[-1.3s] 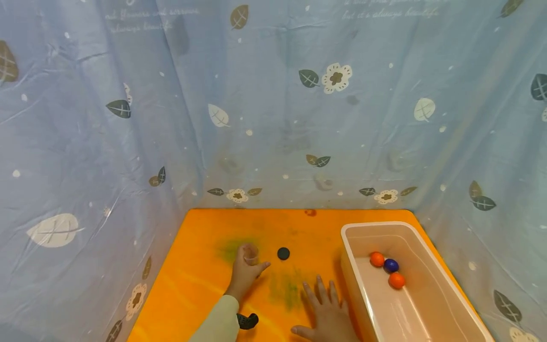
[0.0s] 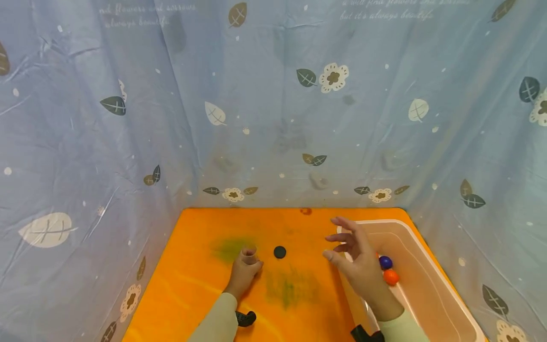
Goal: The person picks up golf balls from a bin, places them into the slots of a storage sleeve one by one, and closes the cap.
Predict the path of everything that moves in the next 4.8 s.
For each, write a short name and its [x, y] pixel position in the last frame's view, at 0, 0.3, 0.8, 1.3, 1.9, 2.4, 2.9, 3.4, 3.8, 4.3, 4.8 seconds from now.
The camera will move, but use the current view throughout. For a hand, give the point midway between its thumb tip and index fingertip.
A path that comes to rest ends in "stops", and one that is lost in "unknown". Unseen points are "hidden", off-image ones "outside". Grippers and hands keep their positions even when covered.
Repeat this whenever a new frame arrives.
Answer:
clear plastic storage sleeve: [250, 258] [252, 259] [271, 269] [285, 277] stops
orange golf ball: [372, 256] [372, 256] [372, 256] [372, 256] [372, 256] [368, 254] [365, 254] [367, 245] [366, 236] [350, 227] [328, 238]
left hand: [260, 261] [262, 262] [283, 275] [296, 283] [300, 286] [299, 286] [299, 288] [300, 288] [301, 288] [298, 289] [296, 288]
right hand: [333, 235] [373, 205] [383, 217] [375, 233] [371, 250] [369, 257] [365, 260] [366, 248] [361, 236] [347, 226] [326, 240]

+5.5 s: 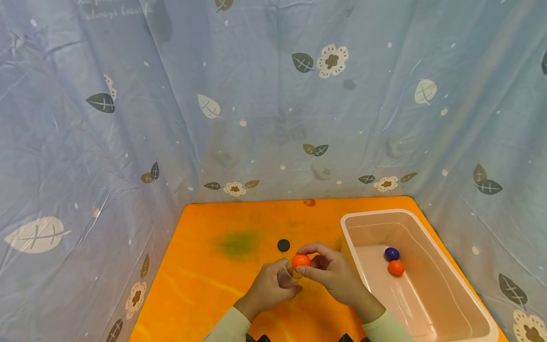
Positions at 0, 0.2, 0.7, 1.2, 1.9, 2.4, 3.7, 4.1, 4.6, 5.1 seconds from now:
orange golf ball: [301, 262] [299, 266] [284, 282] [283, 283] [282, 284] [280, 285] [287, 285] stops
orange golf ball: [396, 268] [396, 268] [396, 268] [396, 268] [396, 268] [396, 268] [396, 268] [388, 265] [389, 260] [390, 255]
right hand: [301, 263] [298, 267] [300, 268] [302, 264] [339, 227] [373, 217] [392, 259] [389, 252] stops

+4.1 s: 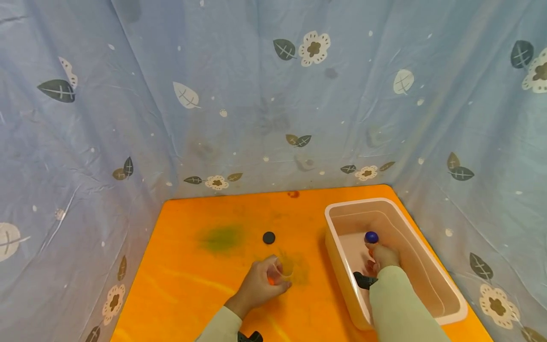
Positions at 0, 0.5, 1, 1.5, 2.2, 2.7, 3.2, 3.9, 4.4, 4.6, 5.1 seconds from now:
orange golf ball: [372, 253] [373, 248] [373, 243] [372, 240] [371, 216] [354, 193] [333, 210] [297, 252] [292, 260] [277, 270] [276, 275]
right hand: [371, 240] [375, 241] [372, 240] [369, 239] [366, 212] [349, 192] [328, 211] [290, 255] [284, 262] [285, 262] [289, 254]

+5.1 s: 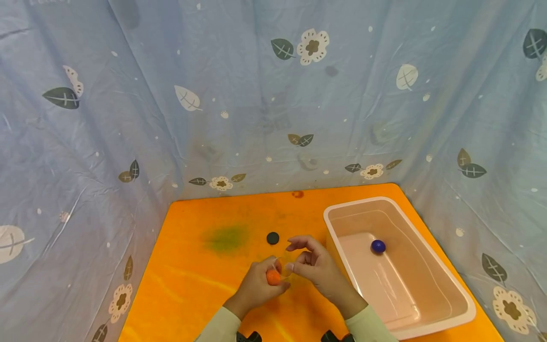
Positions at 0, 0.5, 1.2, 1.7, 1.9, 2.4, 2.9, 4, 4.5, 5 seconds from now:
blue golf ball: [378, 246] [378, 246] [378, 246] [378, 246] [375, 245] [369, 243] [364, 242] [365, 225] [346, 214] [318, 215]
right hand: [289, 255] [320, 227] [375, 204] [375, 224] [373, 229] [376, 237] [370, 244] [364, 228] [349, 213] [331, 221]

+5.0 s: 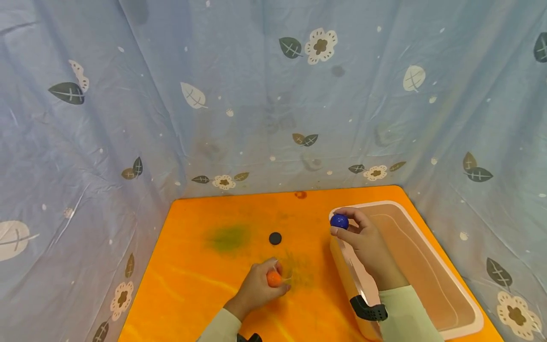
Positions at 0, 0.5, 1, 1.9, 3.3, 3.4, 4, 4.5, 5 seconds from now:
clear plastic storage sleeve: [277, 275] [279, 275] [277, 275] [274, 276] [262, 279] stops
orange golf ball: [274, 278] [276, 278] [275, 278] [270, 279] [258, 283] stops
blue golf ball: [339, 222] [310, 245] [292, 262] [276, 273] [264, 276] stops
left hand: [288, 285] [289, 284] [291, 284] [287, 283] [274, 286] stops
right hand: [336, 223] [306, 246] [288, 264] [283, 264] [295, 250] [293, 248] [278, 235] [274, 237] [278, 241]

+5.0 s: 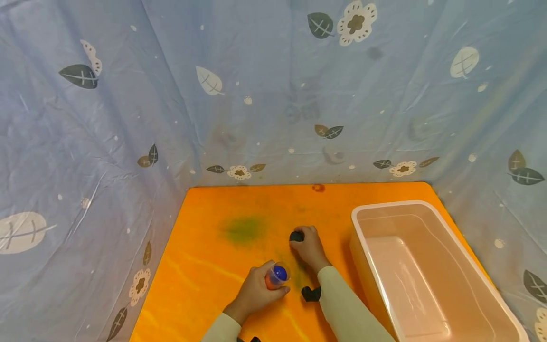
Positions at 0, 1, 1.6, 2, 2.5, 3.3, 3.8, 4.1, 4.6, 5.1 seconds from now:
clear plastic storage sleeve: [276, 276] [284, 278] [285, 279] [286, 278] [285, 279] [284, 288] [288, 269] [291, 267] [291, 261] [291, 267]
orange golf ball: [273, 280] [279, 281] [282, 282] [281, 282] [280, 283] [280, 291] [284, 275] [288, 272] [290, 267] hidden
blue golf ball: [279, 275] [286, 275] [287, 276] [286, 277] [285, 279] [284, 287] [286, 269] [290, 268] hidden hidden
round black cap: [297, 237] [307, 257] [298, 271] [295, 272] [294, 276] [294, 286] [293, 264] [293, 259] [292, 254] [291, 261]
left hand: [289, 285] [296, 285] [299, 286] [300, 285] [296, 288] [296, 295] [302, 278] [308, 273] [307, 266] [307, 271]
right hand: [294, 238] [305, 258] [296, 273] [291, 275] [291, 284] [289, 294] [292, 266] [308, 263] [320, 276] [323, 276]

